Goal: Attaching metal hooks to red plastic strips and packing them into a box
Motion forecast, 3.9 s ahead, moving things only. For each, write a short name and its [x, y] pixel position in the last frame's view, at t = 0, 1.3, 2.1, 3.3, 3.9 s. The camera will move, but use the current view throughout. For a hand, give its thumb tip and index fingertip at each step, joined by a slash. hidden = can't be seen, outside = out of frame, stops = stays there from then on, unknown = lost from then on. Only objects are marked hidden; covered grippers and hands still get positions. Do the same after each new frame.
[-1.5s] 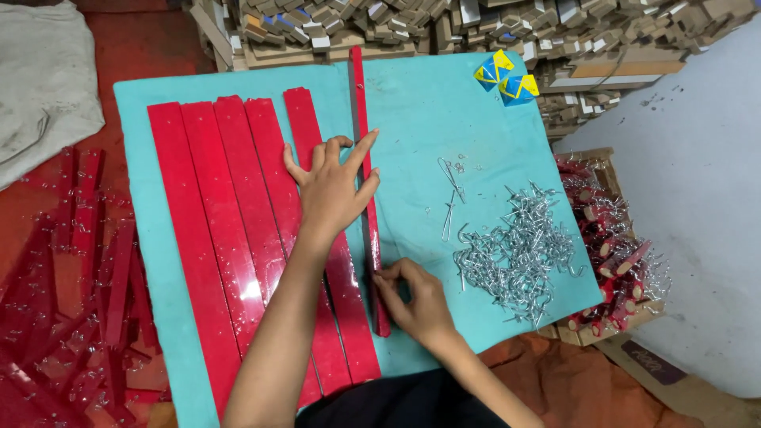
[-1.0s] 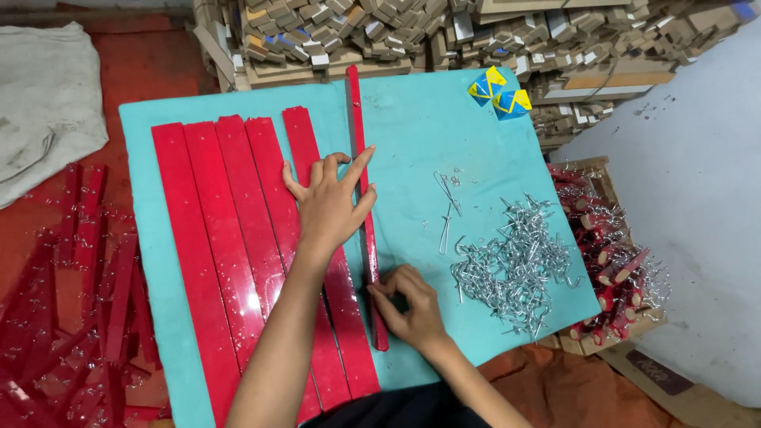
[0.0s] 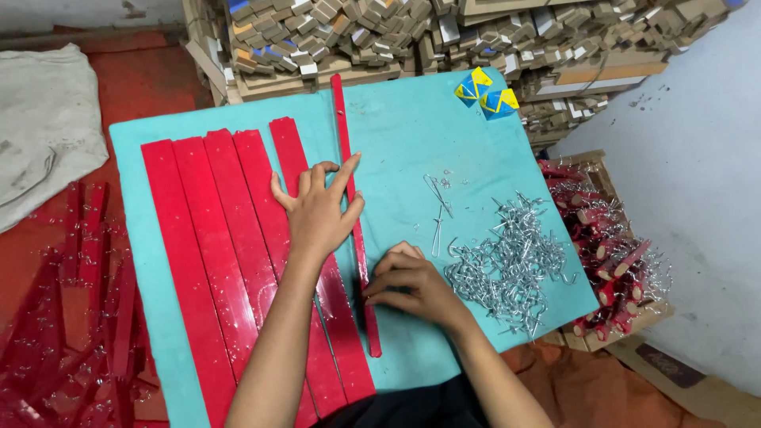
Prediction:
left hand: [356, 197]/[356, 160] [355, 190]/[352, 151] [344, 186]/[341, 148] [357, 187]/[336, 145] [369, 198]/[345, 155]
right hand: [364, 297]/[366, 293] [366, 292]/[355, 293] [369, 270]/[371, 230] [372, 265]/[364, 249] [379, 275]/[392, 287]

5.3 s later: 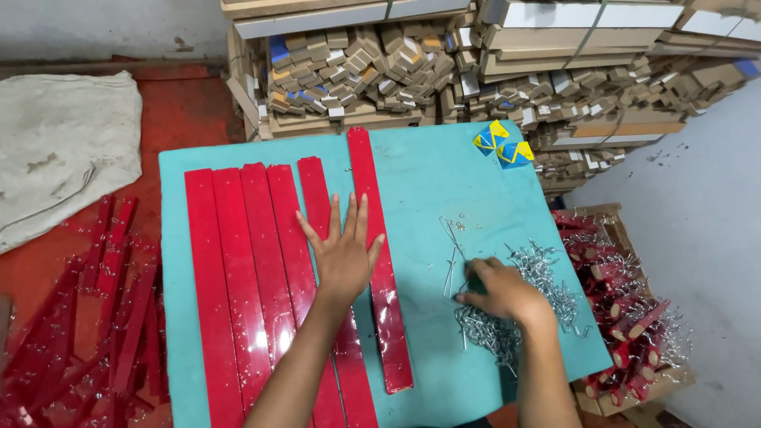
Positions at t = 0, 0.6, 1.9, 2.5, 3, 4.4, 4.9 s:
metal hook: hidden [455, 258] [385, 186] [382, 179] [374, 183] stops
left hand: [382, 233]/[366, 197] [386, 233]/[367, 197] [382, 234]/[373, 201] [378, 233]/[374, 196] [382, 233]/[369, 197] [390, 248]/[382, 212] [370, 244]/[362, 204]
right hand: [461, 298]/[468, 279] [456, 268]/[459, 264] [395, 170]/[392, 190] [393, 166]/[391, 186] [380, 180]/[381, 190] [406, 216]/[404, 239] [404, 222]/[408, 240]

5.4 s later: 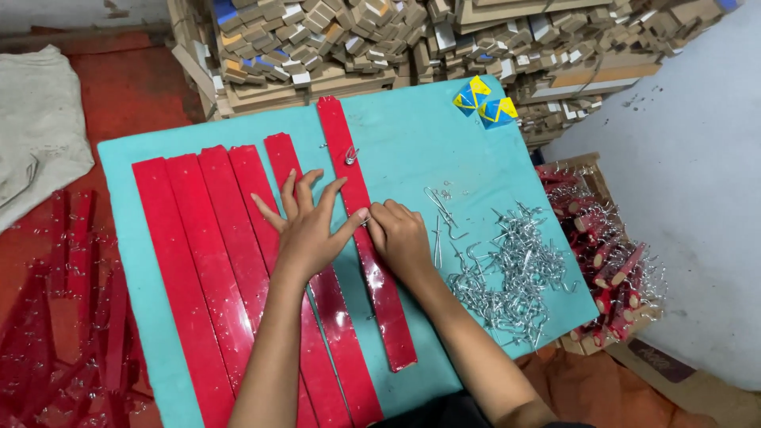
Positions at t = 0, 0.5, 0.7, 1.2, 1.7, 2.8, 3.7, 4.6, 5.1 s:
metal hook: hidden [459, 255] [452, 255] [412, 255] [408, 271] [390, 283] [394, 281] [388, 284] [387, 286]
left hand: [362, 215]/[344, 183] [364, 216]/[344, 180] [357, 213]/[338, 179] [413, 243]/[394, 248] [383, 220]/[379, 201] [366, 218]/[349, 177] stops
right hand: [368, 214]/[373, 224] [462, 269]/[463, 258] [457, 270]/[461, 262] [407, 257]/[408, 249] [409, 251]/[410, 271] [389, 264]/[392, 284] [384, 265]/[387, 279] [387, 275]/[385, 292] [481, 258]/[486, 258]

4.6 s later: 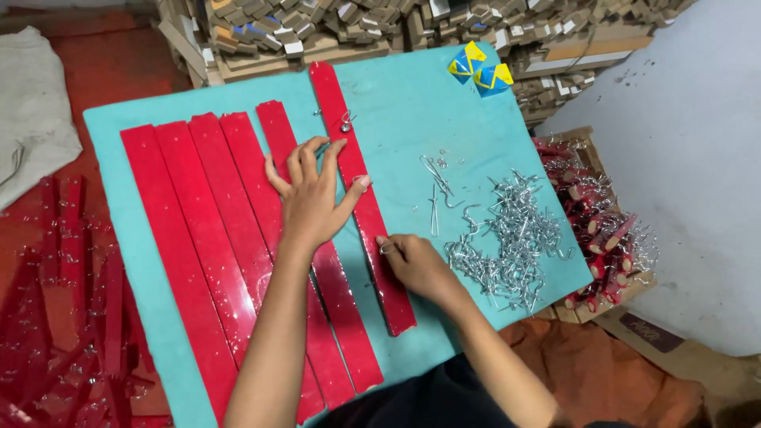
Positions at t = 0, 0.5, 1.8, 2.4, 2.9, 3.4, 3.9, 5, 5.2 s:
metal hook: hidden [478, 214] [408, 313] [410, 311] [410, 311] [410, 311] [410, 311] [397, 313] [397, 312]
metal hook: hidden hidden hidden hidden [464, 197] [367, 69] [343, 65] [336, 74] [341, 57]
left hand: [362, 182]/[344, 144] [361, 182]/[342, 143] [366, 175]/[343, 144] [374, 193]/[343, 145] [377, 204]/[351, 141] [380, 202]/[353, 139] [377, 201]/[351, 136] [370, 206]/[339, 127] [374, 206]/[337, 122]
right hand: [383, 243]/[382, 260] [477, 224]/[481, 224] [416, 317]/[408, 318] [461, 251]/[468, 237] [470, 208]/[464, 199] [359, 70]/[360, 75] [339, 60]/[337, 63] [321, 49]/[330, 72] [330, 34]/[336, 47]

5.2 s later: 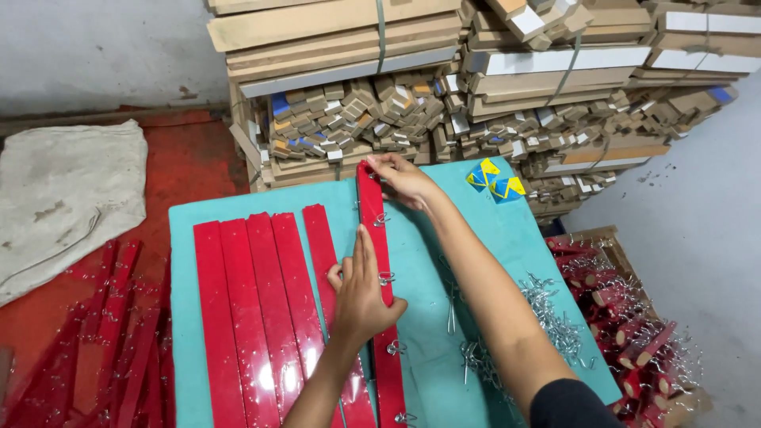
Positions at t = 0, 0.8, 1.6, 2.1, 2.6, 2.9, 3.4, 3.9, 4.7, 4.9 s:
red plastic strip: [382, 295] [501, 268] [661, 258] [589, 251] [578, 251] [614, 239] hidden hidden hidden hidden
red plastic strip: [339, 335] [339, 335] [339, 335] [339, 335] [339, 335] [339, 335] [339, 335] [339, 335] [348, 348] [367, 345]
metal hook: [380, 220] [552, 219] [729, 246] hidden hidden hidden hidden hidden hidden hidden
metal hook: [386, 279] [530, 274] [700, 250] hidden hidden hidden hidden hidden hidden hidden
metal hook: [396, 348] [509, 333] [654, 265] hidden hidden hidden hidden hidden hidden hidden
metal hook: [405, 418] hidden [592, 280] hidden hidden hidden hidden hidden hidden hidden
metal hook: [373, 176] [582, 167] [750, 238] hidden hidden hidden hidden hidden hidden hidden
left hand: [392, 304]/[365, 229] [435, 344]/[433, 273] [617, 285]/[604, 270] [589, 261]/[565, 258] [566, 269]/[542, 250] [622, 290]/[610, 276] [533, 309]/[527, 283] [349, 371]/[322, 329] [369, 382]/[333, 327] [392, 375]/[336, 323]
right hand: [366, 157]/[371, 163] [551, 207]/[531, 201] [711, 239]/[707, 251] [605, 260]/[601, 256] [588, 261]/[589, 263] [611, 257]/[597, 254] [581, 307]/[550, 286] [469, 336]/[459, 313] [373, 347]/[368, 331] [361, 337]/[371, 337]

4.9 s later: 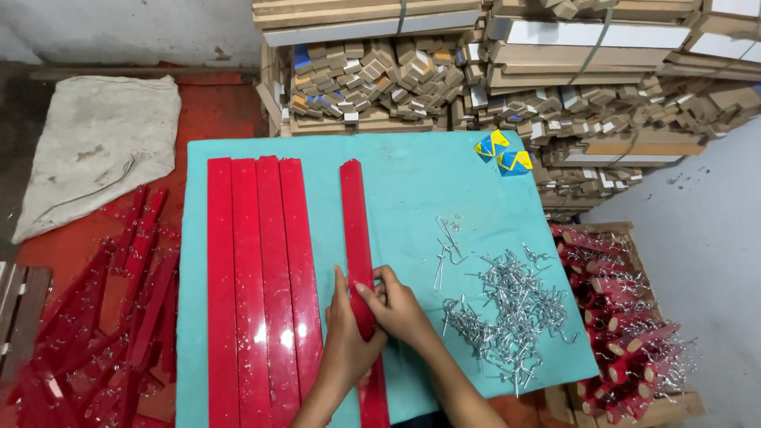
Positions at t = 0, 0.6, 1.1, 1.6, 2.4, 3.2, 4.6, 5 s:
red plastic strip: [363, 292] [384, 264] [372, 256] [389, 259] [396, 256] stops
small metal screw eye: hidden hidden hidden hidden [423, 189] [385, 172] stops
left hand: [384, 324]/[336, 270] [374, 236]/[357, 208] [360, 210]/[351, 196] [388, 216]/[372, 195] [395, 211]/[372, 175] [398, 217]/[378, 176] [398, 218]/[374, 184] [398, 219]/[374, 184]
right hand: [359, 286]/[368, 288] [377, 256]/[385, 248] [404, 254]/[403, 234] [473, 227]/[471, 212] [425, 189]/[420, 183] [382, 174]/[386, 172] [377, 167]/[375, 162] [380, 169]/[387, 172]

